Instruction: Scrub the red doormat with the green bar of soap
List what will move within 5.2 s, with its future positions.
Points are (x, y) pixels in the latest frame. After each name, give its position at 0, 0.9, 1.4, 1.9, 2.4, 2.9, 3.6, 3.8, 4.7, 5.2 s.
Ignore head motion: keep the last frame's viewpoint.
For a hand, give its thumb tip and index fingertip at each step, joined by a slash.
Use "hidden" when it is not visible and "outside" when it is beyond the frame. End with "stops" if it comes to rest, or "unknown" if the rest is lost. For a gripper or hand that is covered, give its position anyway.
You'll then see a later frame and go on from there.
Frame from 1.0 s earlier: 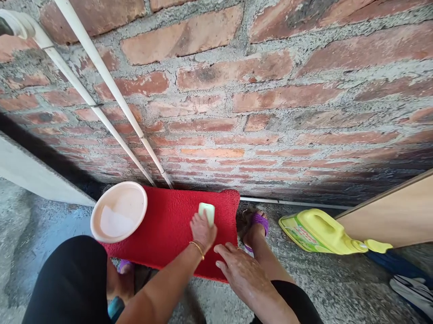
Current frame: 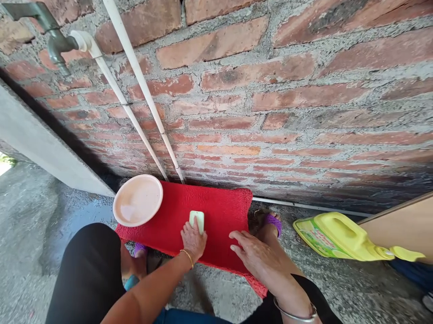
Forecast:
pale green bar of soap: (196, 222) (146, 235) (144, 235) (156, 228) (207, 242) (154, 232) (239, 264) (249, 273) (257, 279) (207, 227)
left hand: (200, 231)/(193, 218) (148, 243)/(143, 229) (149, 242)/(143, 231) (161, 233)/(155, 223) (210, 256)/(203, 235) (161, 238)/(153, 225) (247, 288)/(236, 254) (256, 295)/(245, 257) (261, 299)/(254, 267) (214, 237)/(206, 220)
right hand: (235, 244)/(227, 239) (226, 245)/(219, 244) (226, 248)/(218, 246) (227, 249)/(218, 246) (229, 250)/(221, 244) unknown

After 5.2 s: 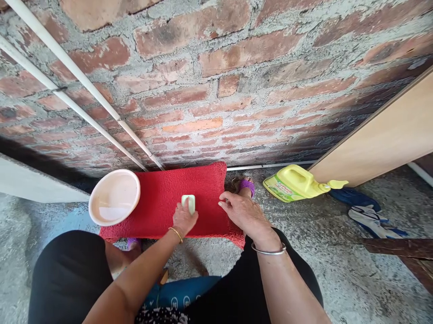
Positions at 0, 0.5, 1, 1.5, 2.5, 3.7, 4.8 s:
pale green bar of soap: (188, 205) (214, 233) (160, 208) (180, 221) (168, 216) (183, 193) (162, 178)
left hand: (195, 212)/(187, 199) (213, 249)/(213, 226) (167, 213)/(159, 204) (185, 232)/(180, 216) (173, 226)/(168, 211) (187, 198)/(179, 188) (169, 183)/(161, 176)
right hand: (221, 203)/(220, 203) (220, 205)/(219, 205) (212, 206)/(210, 207) (208, 213)/(204, 208) (202, 224)/(199, 198) (205, 225)/(200, 198) (206, 225)/(200, 199)

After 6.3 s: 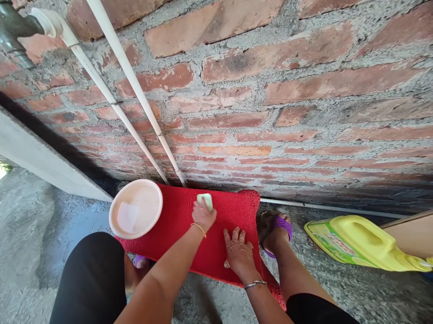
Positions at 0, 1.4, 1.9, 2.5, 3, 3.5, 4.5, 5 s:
pale green bar of soap: (205, 202) (175, 204) (182, 200) (203, 201) (205, 192) (235, 207) (184, 211) (184, 218)
left hand: (213, 210)/(202, 199) (184, 209)/(174, 201) (190, 207)/(181, 196) (211, 209)/(202, 198) (215, 197)/(205, 189) (242, 217)/(234, 206) (192, 219)/(183, 208) (192, 227)/(185, 215)

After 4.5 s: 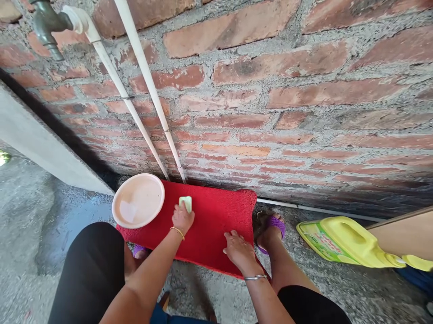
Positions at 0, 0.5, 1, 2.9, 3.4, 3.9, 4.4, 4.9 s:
pale green bar of soap: (185, 205) (185, 211) (233, 236) (163, 218) (196, 244) (175, 243) (158, 237) (194, 245)
left hand: (191, 213)/(183, 202) (192, 220)/(185, 209) (239, 253)/(230, 229) (167, 226)/(162, 213) (197, 263)/(193, 241) (179, 257)/(173, 237) (163, 245)/(156, 231) (201, 259)/(192, 237)
right hand: (230, 249)/(224, 234) (244, 241)/(243, 232) unknown

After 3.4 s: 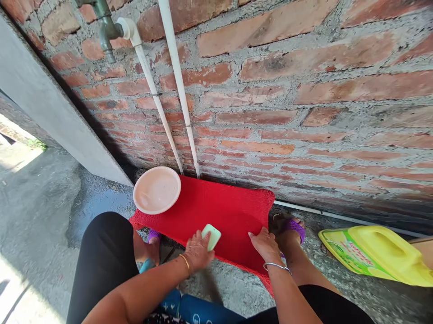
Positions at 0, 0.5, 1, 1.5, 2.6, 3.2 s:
pale green bar of soap: (210, 237) (190, 233) (174, 226) (209, 237) (200, 233) (202, 227)
left hand: (211, 253)/(207, 233) (193, 246)/(188, 227) (178, 233)/(172, 220) (215, 250)/(206, 229) (189, 225)/(196, 215) (171, 204)/(169, 186)
right hand: (252, 231)/(262, 230) (250, 231)/(261, 231) (251, 232)/(261, 230) (255, 229)/(262, 230) (209, 249)/(202, 225) (204, 237)/(202, 221)

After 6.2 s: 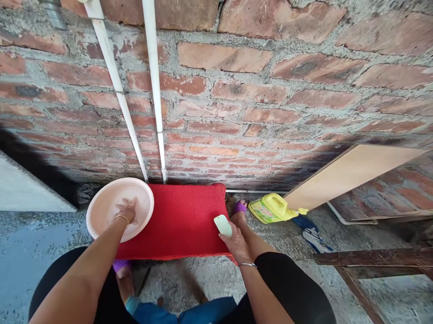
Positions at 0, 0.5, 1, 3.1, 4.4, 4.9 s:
pale green bar of soap: (223, 226) (233, 223) (214, 217) hidden (164, 192) (197, 188)
right hand: (223, 234)/(227, 222) (230, 225)/(237, 222) (214, 225)/(217, 214) unknown

